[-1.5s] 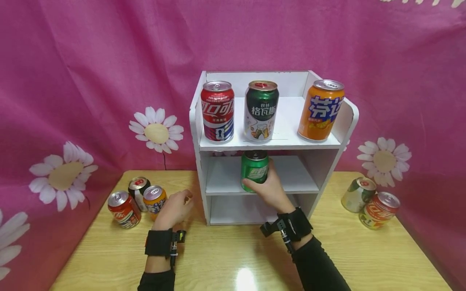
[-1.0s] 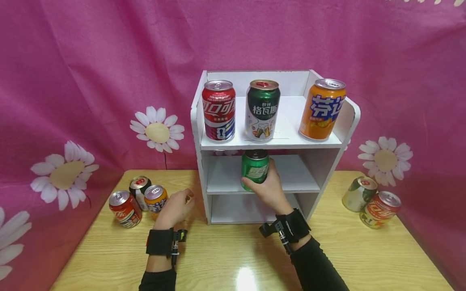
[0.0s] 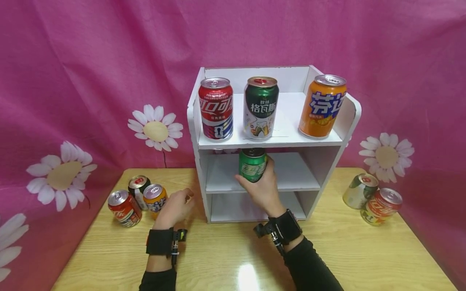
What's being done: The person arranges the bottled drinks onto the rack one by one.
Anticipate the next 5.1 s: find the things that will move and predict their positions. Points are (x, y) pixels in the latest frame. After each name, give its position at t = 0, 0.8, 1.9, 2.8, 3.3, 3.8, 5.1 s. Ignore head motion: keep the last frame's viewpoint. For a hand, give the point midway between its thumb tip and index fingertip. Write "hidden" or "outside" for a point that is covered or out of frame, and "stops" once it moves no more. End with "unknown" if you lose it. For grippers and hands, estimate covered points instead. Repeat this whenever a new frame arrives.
green Sprite can: (252, 167) (252, 167) (249, 166) (247, 167) (239, 167) (233, 167) (223, 167)
right hand: (252, 164) (252, 167) (249, 166) (247, 168) (240, 167) (234, 167) (224, 165)

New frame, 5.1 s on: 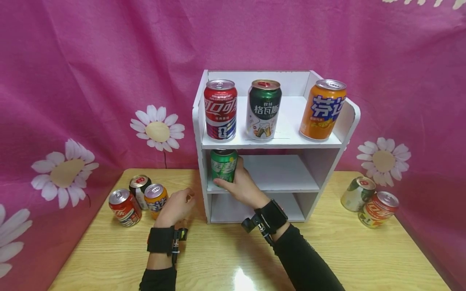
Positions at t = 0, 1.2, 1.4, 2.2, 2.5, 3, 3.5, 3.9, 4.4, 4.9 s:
left hand: (201, 194) (202, 193) (202, 193) (201, 197) (183, 208) (163, 206) (161, 194) (164, 192) (170, 187) (171, 186)
right hand: (225, 166) (235, 172) (239, 177) (269, 220) (277, 227) (278, 228) (282, 227) stops

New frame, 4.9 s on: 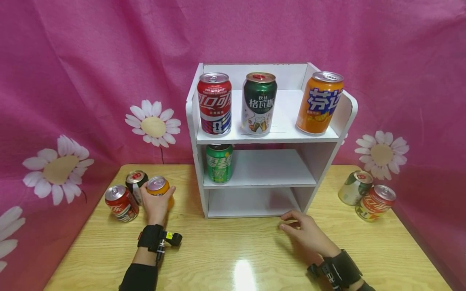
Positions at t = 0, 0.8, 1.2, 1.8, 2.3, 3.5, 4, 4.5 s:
orange Fanta can: (160, 194) (166, 192) (168, 190) (170, 193) (180, 199) (252, 180) (258, 172) (258, 167)
left hand: (168, 182) (172, 180) (174, 177) (180, 180) (192, 186) (262, 168) (267, 160) (265, 153)

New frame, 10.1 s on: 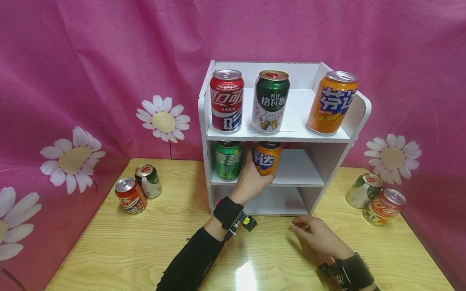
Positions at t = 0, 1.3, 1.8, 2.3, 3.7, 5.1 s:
left hand: (267, 160) (266, 160) (266, 159) (265, 158) (265, 158) (259, 187)

